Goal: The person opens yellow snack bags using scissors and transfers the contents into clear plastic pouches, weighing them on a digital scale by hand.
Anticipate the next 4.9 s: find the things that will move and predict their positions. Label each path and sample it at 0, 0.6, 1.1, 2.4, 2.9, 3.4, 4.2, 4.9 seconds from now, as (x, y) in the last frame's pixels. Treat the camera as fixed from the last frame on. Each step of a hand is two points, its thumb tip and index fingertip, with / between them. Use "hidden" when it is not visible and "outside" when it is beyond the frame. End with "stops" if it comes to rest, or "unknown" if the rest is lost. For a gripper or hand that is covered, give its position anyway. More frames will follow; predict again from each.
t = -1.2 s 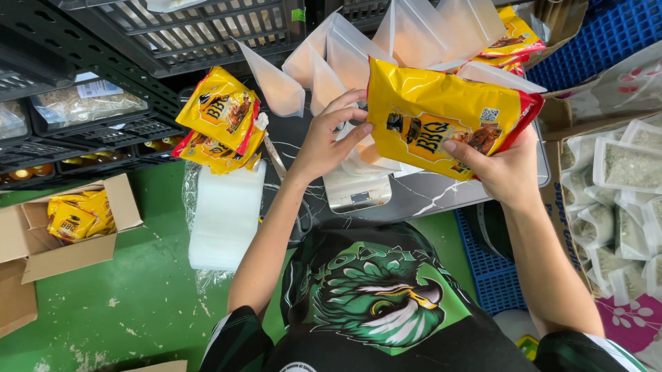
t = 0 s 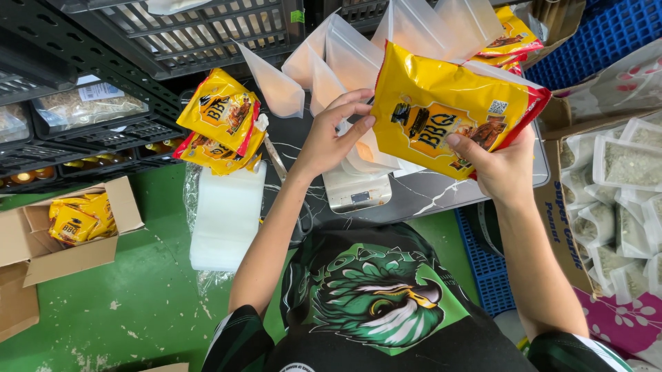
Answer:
yellow BBQ snack bag: (453, 112) (462, 110) (455, 111) (437, 116) (434, 119) (447, 110) (458, 105) (441, 115)
left hand: (375, 121)/(380, 114) (369, 120)/(371, 109) (374, 119)/(376, 113) (368, 124)/(370, 121) (365, 125)/(368, 123) (366, 120)/(370, 114) (353, 117)/(350, 119) (371, 122)/(373, 119)
right hand: (442, 132)/(472, 100) (452, 132)/(487, 99) (443, 134)/(475, 99) (437, 141)/(464, 109) (438, 139)/(463, 109) (432, 129)/(462, 100) (446, 121)/(478, 94) (436, 134)/(463, 102)

